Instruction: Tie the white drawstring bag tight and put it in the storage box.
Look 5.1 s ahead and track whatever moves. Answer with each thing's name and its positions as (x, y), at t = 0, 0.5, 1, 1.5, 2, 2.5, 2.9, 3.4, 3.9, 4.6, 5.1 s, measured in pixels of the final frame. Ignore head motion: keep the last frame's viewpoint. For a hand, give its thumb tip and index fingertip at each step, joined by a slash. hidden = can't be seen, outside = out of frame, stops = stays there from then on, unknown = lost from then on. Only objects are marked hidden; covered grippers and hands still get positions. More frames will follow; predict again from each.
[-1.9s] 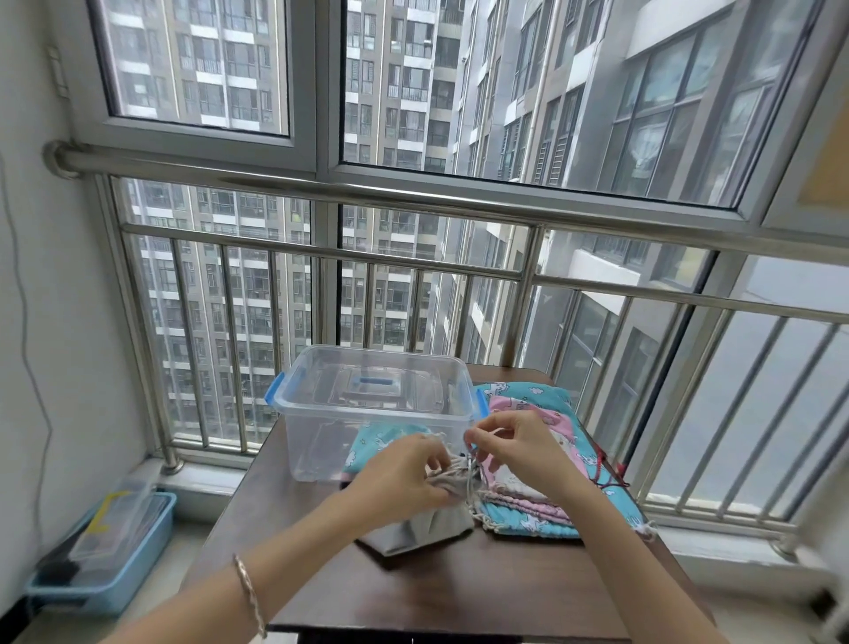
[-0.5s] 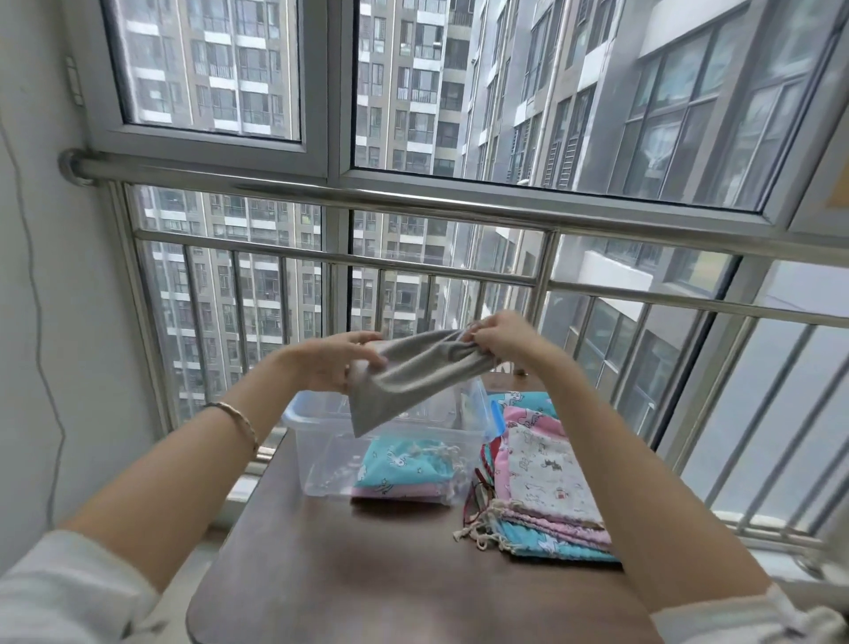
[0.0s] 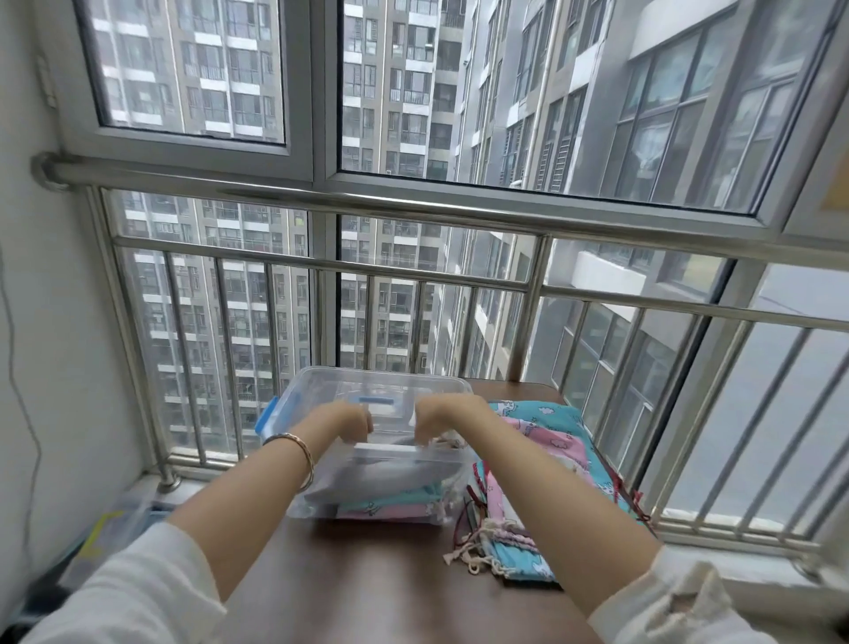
gray drawstring bag: (382, 473) (389, 488) (402, 534) stops
white patterned drawstring bag: (512, 511) (512, 511) (512, 511) (563, 493) (572, 483) (566, 551) (450, 578) (438, 612) (427, 599) (411, 578) (411, 579)
left hand: (351, 439)/(365, 432) (360, 441)/(354, 434) (487, 395)/(486, 402) (526, 520)/(526, 515) (533, 484)/(548, 468) (509, 435)/(502, 450) (392, 466)/(386, 477) (400, 430)/(428, 452) (450, 433)/(452, 425) (443, 453)/(430, 464) (432, 448)/(435, 464)
right hand: (428, 436)/(434, 437) (408, 446)/(420, 445) (496, 371)/(492, 382) (600, 554)/(585, 543) (593, 458)/(586, 460) (565, 418)/(572, 439) (507, 460)/(530, 505) (503, 411)/(464, 436) (417, 452)/(411, 472) (433, 438)/(429, 441) (442, 466)/(426, 471)

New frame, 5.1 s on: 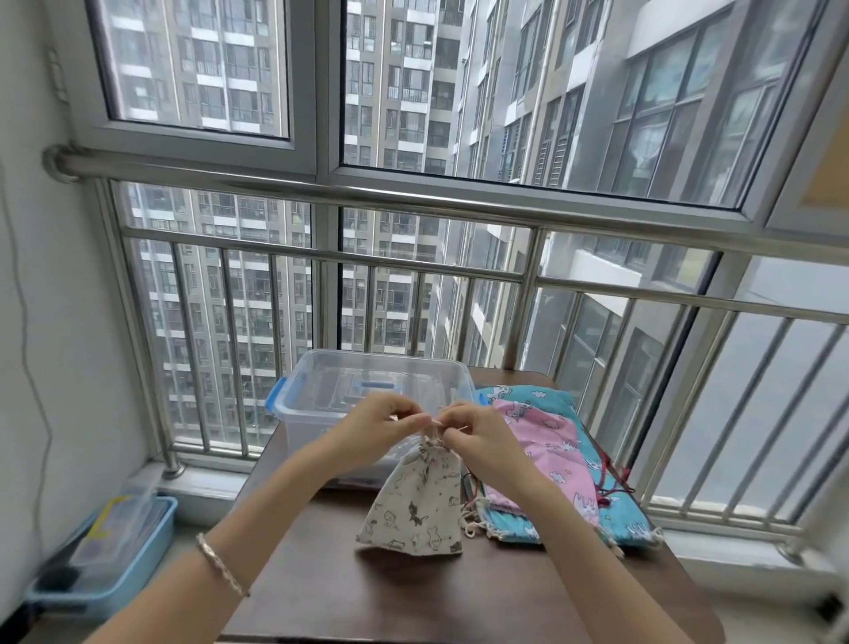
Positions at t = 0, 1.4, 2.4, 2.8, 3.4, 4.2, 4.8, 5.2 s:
white patterned drawstring bag: (417, 503) (437, 512) (434, 522) (436, 525) (431, 520) (435, 524) (427, 515) (438, 522)
left hand: (432, 417)/(435, 432) (418, 423)/(424, 422) (437, 443)/(453, 440) (452, 450)/(445, 456) (441, 440)/(445, 447) (440, 440)/(442, 451) (444, 432)/(441, 441) (442, 435)/(443, 442)
right hand: (441, 435)/(426, 438) (435, 422)/(436, 444) (451, 422)/(444, 436) (441, 424)/(436, 429) (444, 446)/(434, 435) (444, 443)/(450, 421) (446, 435)/(458, 423) (442, 441)/(448, 439)

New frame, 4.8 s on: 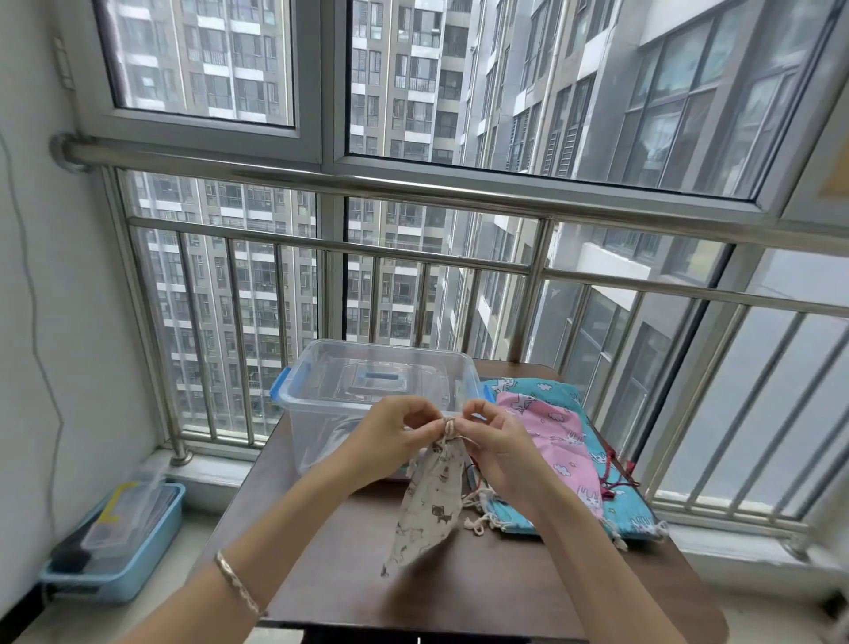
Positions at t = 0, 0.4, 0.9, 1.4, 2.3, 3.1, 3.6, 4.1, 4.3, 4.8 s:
white patterned drawstring bag: (430, 505) (439, 514) (441, 509) (434, 514) (427, 521) (427, 522) (429, 516) (431, 521) (431, 519) (437, 524)
left hand: (447, 423)/(445, 432) (446, 426)/(447, 432) (427, 424)/(426, 428) (445, 433)/(447, 431) (452, 442)/(443, 420) (449, 458)/(443, 438) (450, 436)/(443, 439) (452, 440)/(453, 450) (449, 443)/(448, 447) (442, 444)/(441, 454)
right hand: (450, 426)/(462, 414) (446, 432)/(452, 429) (467, 445)/(467, 448) (446, 435)/(476, 467) (450, 460)/(449, 441) (442, 451)/(446, 470) (441, 442)/(433, 441) (445, 441)/(448, 445) (458, 443)/(461, 452) (430, 465)/(446, 452)

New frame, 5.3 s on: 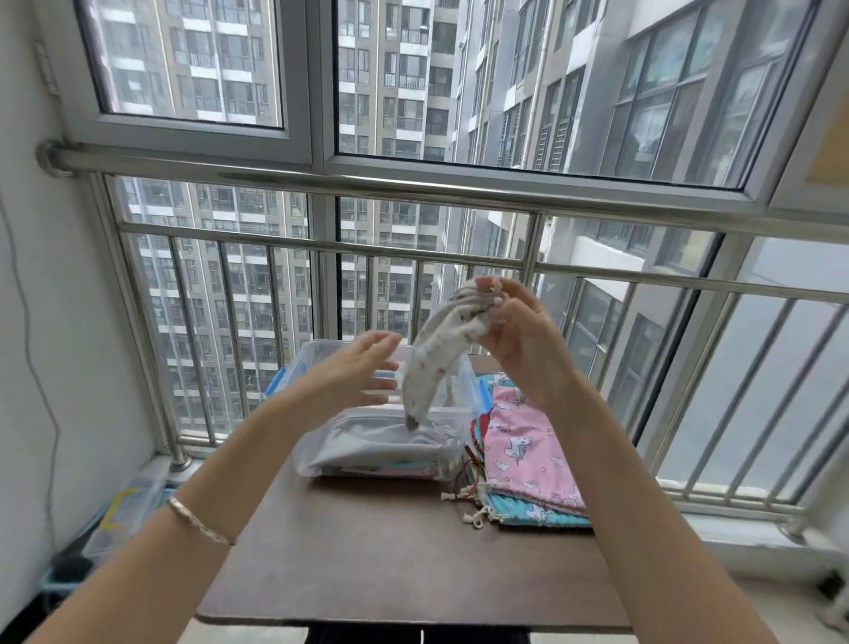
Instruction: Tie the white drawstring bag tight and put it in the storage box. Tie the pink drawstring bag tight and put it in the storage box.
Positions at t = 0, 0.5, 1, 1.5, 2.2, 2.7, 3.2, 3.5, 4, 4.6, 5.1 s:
white patterned drawstring bag: hidden (393, 366) (394, 408) (355, 442) stops
pink unicorn drawstring bag: (528, 454) (528, 454) (528, 454) (528, 454) (589, 440) (691, 402) hidden (479, 462) (453, 461) (437, 469) (434, 478)
left hand: (400, 345)/(409, 350) (358, 388)/(362, 383) (370, 439)/(356, 425) (474, 356)/(479, 363) (512, 464)/(515, 460) (550, 357)/(556, 368) (493, 326)/(495, 331) (436, 351)/(428, 342) (359, 331)/(335, 367) (397, 306)/(430, 317) (461, 320)/(456, 360)
right hand: (482, 318)/(471, 290) (435, 377)/(428, 377) (410, 395)/(421, 402) (481, 338)/(482, 357) (598, 505)/(594, 503) (627, 327)/(611, 329) (577, 318)/(569, 342) (500, 358)/(511, 385) (544, 361)/(574, 395) (487, 330)/(469, 325) (434, 347)/(425, 366)

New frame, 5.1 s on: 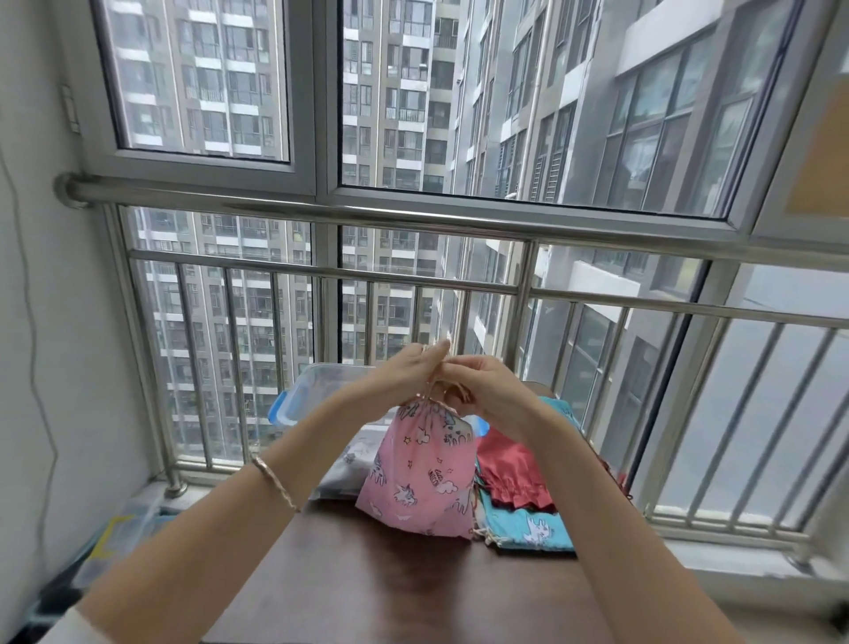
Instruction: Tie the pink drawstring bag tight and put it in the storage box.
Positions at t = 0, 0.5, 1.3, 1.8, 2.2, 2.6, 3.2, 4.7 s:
left hand: (457, 344)/(452, 382) (449, 374)/(446, 402) (444, 362)/(437, 390) (439, 366)/(433, 390) (401, 366)/(404, 378) (417, 360)/(415, 351) (459, 353)/(468, 389) (441, 384)/(443, 379)
right hand: (431, 370)/(422, 388) (435, 368)/(427, 376) (433, 390)/(429, 390) (444, 357)/(438, 356) (495, 338)/(471, 349) (432, 397)/(441, 410) (443, 364)/(455, 393) (448, 388)/(454, 368)

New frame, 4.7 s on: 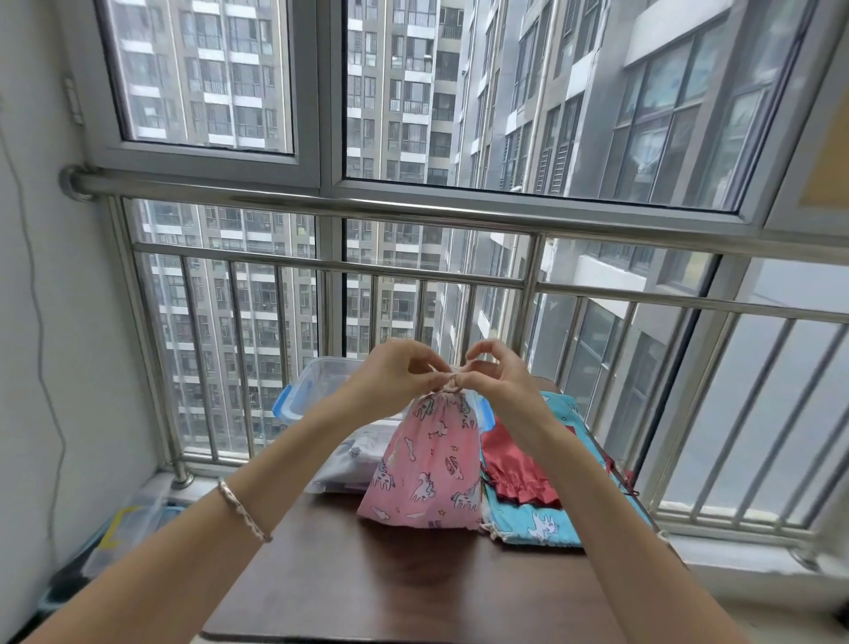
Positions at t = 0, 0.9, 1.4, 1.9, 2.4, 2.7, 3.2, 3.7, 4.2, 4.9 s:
pink unicorn drawstring bag: (427, 466) (431, 473) (429, 477) (430, 487) (426, 492) (426, 489) (426, 488) (427, 488) (428, 483) (425, 480)
left hand: (447, 379)/(449, 374) (447, 386)/(451, 387) (437, 381)/(438, 381) (452, 400)/(452, 393) (454, 406)/(460, 388) (456, 401)/(457, 361) (452, 403)/(448, 384) (446, 409)/(447, 381) (448, 384)/(443, 399) (425, 391)/(426, 399)
right hand: (454, 383)/(461, 363) (459, 383)/(458, 381) (461, 375)/(460, 398) (451, 406)/(454, 424) (453, 428)/(440, 406) (455, 417)/(449, 383) (452, 411)/(451, 375) (456, 401)/(457, 387) (452, 390)/(453, 385) (457, 399)/(463, 396)

